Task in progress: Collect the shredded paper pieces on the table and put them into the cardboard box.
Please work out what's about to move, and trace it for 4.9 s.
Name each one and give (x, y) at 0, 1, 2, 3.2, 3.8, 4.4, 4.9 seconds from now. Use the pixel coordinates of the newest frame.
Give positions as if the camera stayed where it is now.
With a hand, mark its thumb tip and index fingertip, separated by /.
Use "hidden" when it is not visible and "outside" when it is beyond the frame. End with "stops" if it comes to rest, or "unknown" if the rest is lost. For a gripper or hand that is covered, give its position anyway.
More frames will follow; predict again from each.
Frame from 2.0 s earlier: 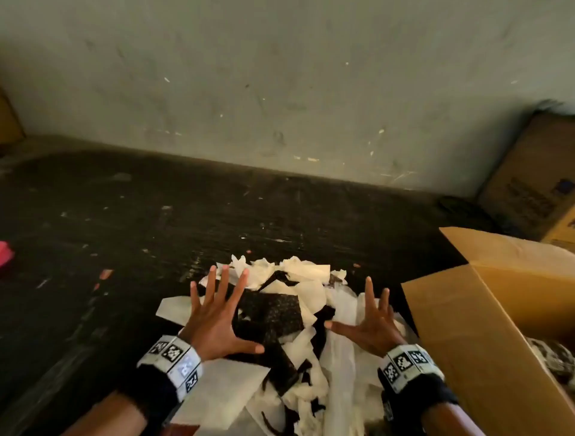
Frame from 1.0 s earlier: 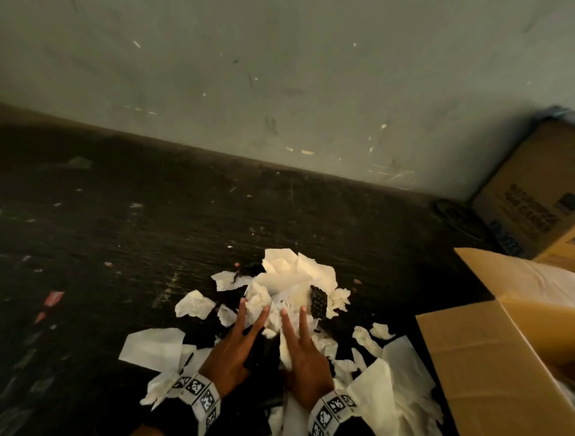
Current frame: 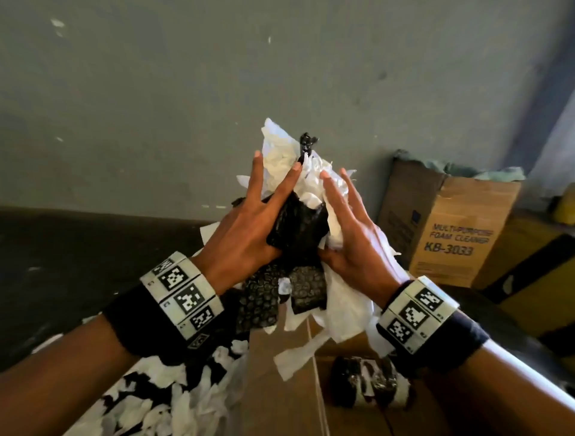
bunch of white paper and black wrap scraps: (296, 234) (415, 406) (379, 386) stops
large bunch of white paper scraps: hidden (209, 343) (209, 343) (95, 409) (85, 397) (81, 409) (28, 434)
left hand: (297, 245)/(296, 162) (407, 393)/(400, 348) (351, 395)/(346, 353) (48, 417)/(61, 373) outside/(46, 379) outside/(51, 380) outside/(40, 391)
right hand: (318, 250)/(327, 173) (429, 360)/(410, 329) (382, 370)/(383, 374) (178, 382)/(215, 377) (137, 341)/(152, 284) (124, 338)/(119, 325) outside/(64, 409)

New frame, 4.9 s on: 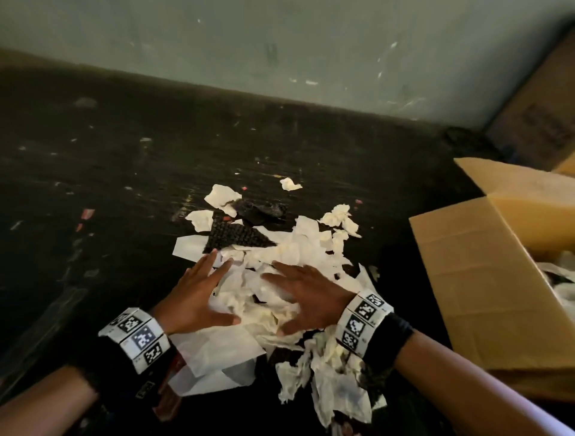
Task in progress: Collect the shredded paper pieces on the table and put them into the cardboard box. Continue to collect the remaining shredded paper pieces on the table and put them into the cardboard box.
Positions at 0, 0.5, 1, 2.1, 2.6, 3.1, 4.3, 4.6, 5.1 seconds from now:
large bunch of white paper scraps: (261, 292) (292, 282) (270, 284) (315, 221) outside outside (559, 279) stops
bunch of paper scraps with bubble wrap: hidden hidden hidden hidden hidden hidden (287, 352) (283, 339) (270, 336)
left hand: (242, 322)/(234, 257) (270, 262)/(241, 234) (270, 301)/(259, 242) (322, 221)/(326, 148) outside outside (276, 405)/(237, 319) (286, 409)/(263, 315) (214, 407)/(240, 311)
right hand: (278, 330)/(263, 274) (322, 273)/(359, 262) (268, 306)/(282, 241) (312, 229)/(373, 152) outside outside outside/(347, 332) (318, 364)/(318, 303) (326, 399)/(316, 299)

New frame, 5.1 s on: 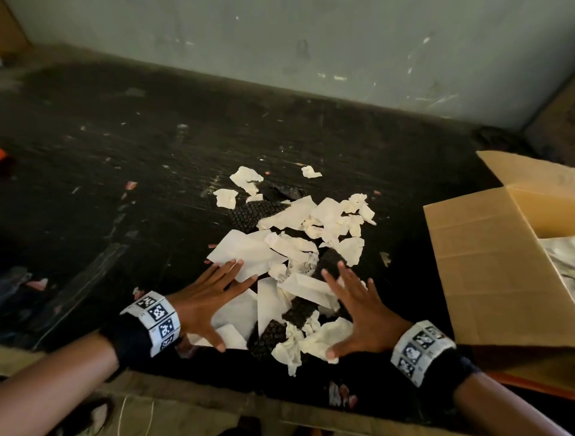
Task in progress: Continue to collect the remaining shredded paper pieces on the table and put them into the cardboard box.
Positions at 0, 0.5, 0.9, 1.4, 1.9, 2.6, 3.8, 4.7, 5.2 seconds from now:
bunch of paper scraps with bubble wrap: (279, 297) (288, 276) (290, 271) (297, 264) (548, 152) outside (563, 245) stops
small bunch of white paper scraps: (319, 220) (319, 220) (319, 220) (319, 220) (319, 220) (319, 220) (307, 231) (298, 230) (291, 232)
left hand: (225, 351)/(254, 274) (266, 325)/(292, 252) (293, 296)/(302, 237) (289, 264)/(305, 213) (544, 158)/outside outside (286, 321)/(300, 257) (271, 254)/(283, 203) (274, 262)/(284, 202)
right hand: (325, 355)/(324, 269) (309, 321)/(300, 248) (292, 286)/(303, 228) (299, 266)/(307, 214) (528, 162)/outside outside (327, 287)/(320, 267) (319, 223)/(322, 190) (297, 258)/(293, 200)

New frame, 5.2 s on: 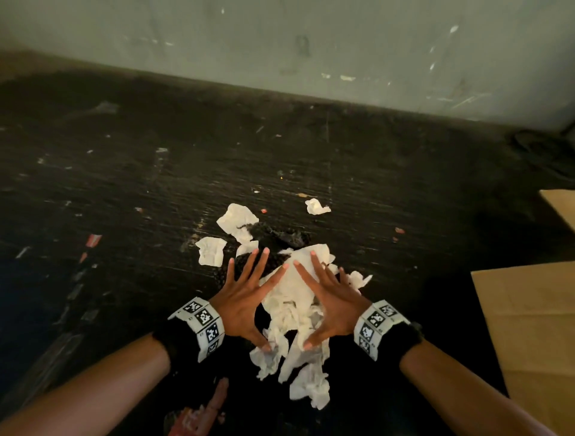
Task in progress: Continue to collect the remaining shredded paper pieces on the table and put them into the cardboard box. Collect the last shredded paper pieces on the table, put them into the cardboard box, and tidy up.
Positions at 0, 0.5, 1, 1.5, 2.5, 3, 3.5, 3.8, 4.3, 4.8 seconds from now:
small bunch of white paper scraps: (295, 301) (284, 312) (312, 317) outside outside hidden hidden hidden hidden hidden
small wad of white paper: (237, 220) (237, 220) (237, 220) (237, 220) (237, 220) (237, 220) (237, 220) (237, 220) (245, 211) (258, 220)
left hand: (273, 355)/(285, 264) (277, 329)/(282, 263) (305, 315)/(326, 259) outside outside (236, 340)/(232, 278) (250, 333)/(244, 256) (258, 302)/(261, 237) (253, 280)/(266, 212) (265, 279)/(278, 218)
right hand: (303, 347)/(296, 261) (279, 312)/(287, 259) (299, 329)/(320, 255) outside outside (327, 406)/(324, 304) (305, 346)/(332, 273) (292, 312)/(296, 250) (297, 270)/(296, 205) (292, 264)/(284, 227)

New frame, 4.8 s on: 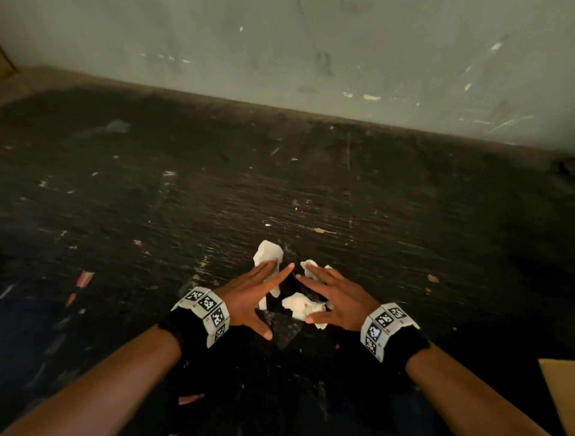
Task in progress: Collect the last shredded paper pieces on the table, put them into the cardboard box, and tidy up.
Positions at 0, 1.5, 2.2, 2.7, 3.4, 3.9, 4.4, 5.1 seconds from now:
small wad of white paper: (268, 263) (274, 385) (276, 388) (287, 434) outside outside hidden outside
black plastic scrap: (295, 283) (298, 371) (335, 388) outside outside hidden hidden outside
left hand: (272, 337)/(290, 262) (276, 377)/(300, 322) (283, 412)/(300, 377) outside/(307, 415) outside outside unknown
right hand: (306, 318)/(297, 271) (288, 381)/(281, 334) (324, 407)/(316, 352) outside/(425, 415) outside/(379, 404) unknown

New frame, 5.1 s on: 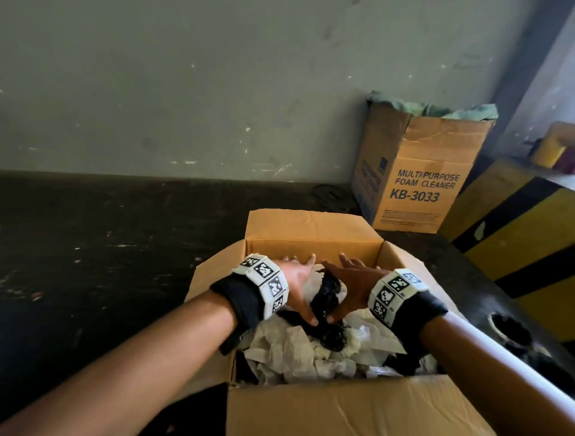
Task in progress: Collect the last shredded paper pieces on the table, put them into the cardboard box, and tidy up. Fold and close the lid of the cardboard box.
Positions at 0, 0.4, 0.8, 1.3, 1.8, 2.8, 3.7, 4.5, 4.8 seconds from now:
black plastic scrap: (327, 301) (340, 319) (338, 337) stops
open cardboard box: (319, 328) (319, 328) (319, 328) (319, 328) (319, 328) (319, 328) (319, 328) (344, 360) (348, 372)
left hand: (314, 325)/(314, 252) (345, 354)/(326, 300) (323, 359)/(320, 289) (326, 311)/(309, 273) (312, 337)/(293, 281) (334, 365)/(331, 287) (344, 325)/(337, 269) outside/(392, 389) (295, 426)/(273, 374)
right hand: (330, 324)/(322, 260) (342, 334)/(330, 271) (332, 336)/(324, 285) (320, 293)/(322, 258) (319, 332)/(311, 284) (337, 347)/(325, 286) (357, 299)/(345, 257) (482, 399)/(507, 342) (448, 404)/(457, 332)

